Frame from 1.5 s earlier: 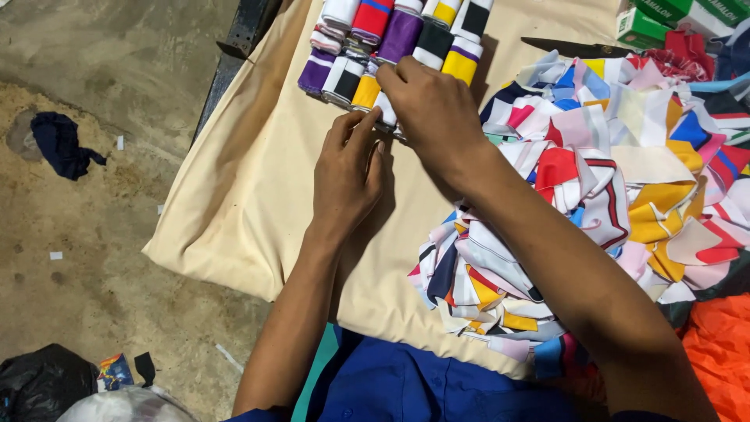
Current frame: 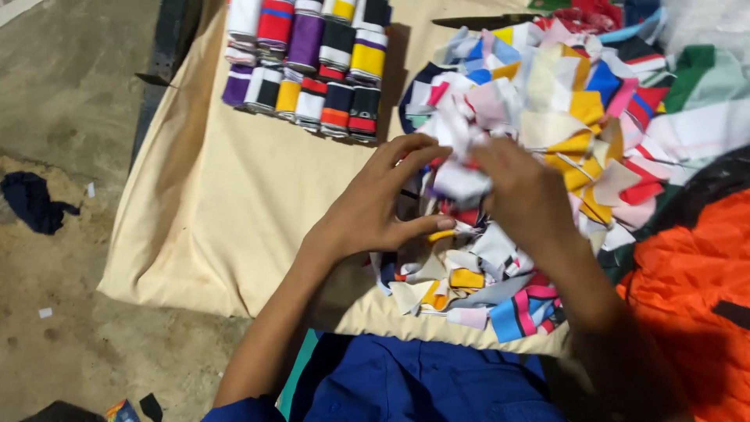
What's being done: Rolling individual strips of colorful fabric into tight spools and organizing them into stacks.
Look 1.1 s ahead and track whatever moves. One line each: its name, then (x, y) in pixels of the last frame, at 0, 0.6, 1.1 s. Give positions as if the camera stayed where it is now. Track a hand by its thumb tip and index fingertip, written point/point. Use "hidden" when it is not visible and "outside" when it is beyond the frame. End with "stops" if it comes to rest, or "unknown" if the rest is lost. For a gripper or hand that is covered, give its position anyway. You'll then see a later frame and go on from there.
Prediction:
bunch of loose colorful fabric strips: (461, 176) (502, 171) (585, 133)
left hand: (454, 228)/(450, 153) (453, 182)/(479, 144) (541, 125)/(541, 73)
right hand: (498, 182)/(469, 158) (500, 252)/(520, 158) (593, 190)/(649, 157)

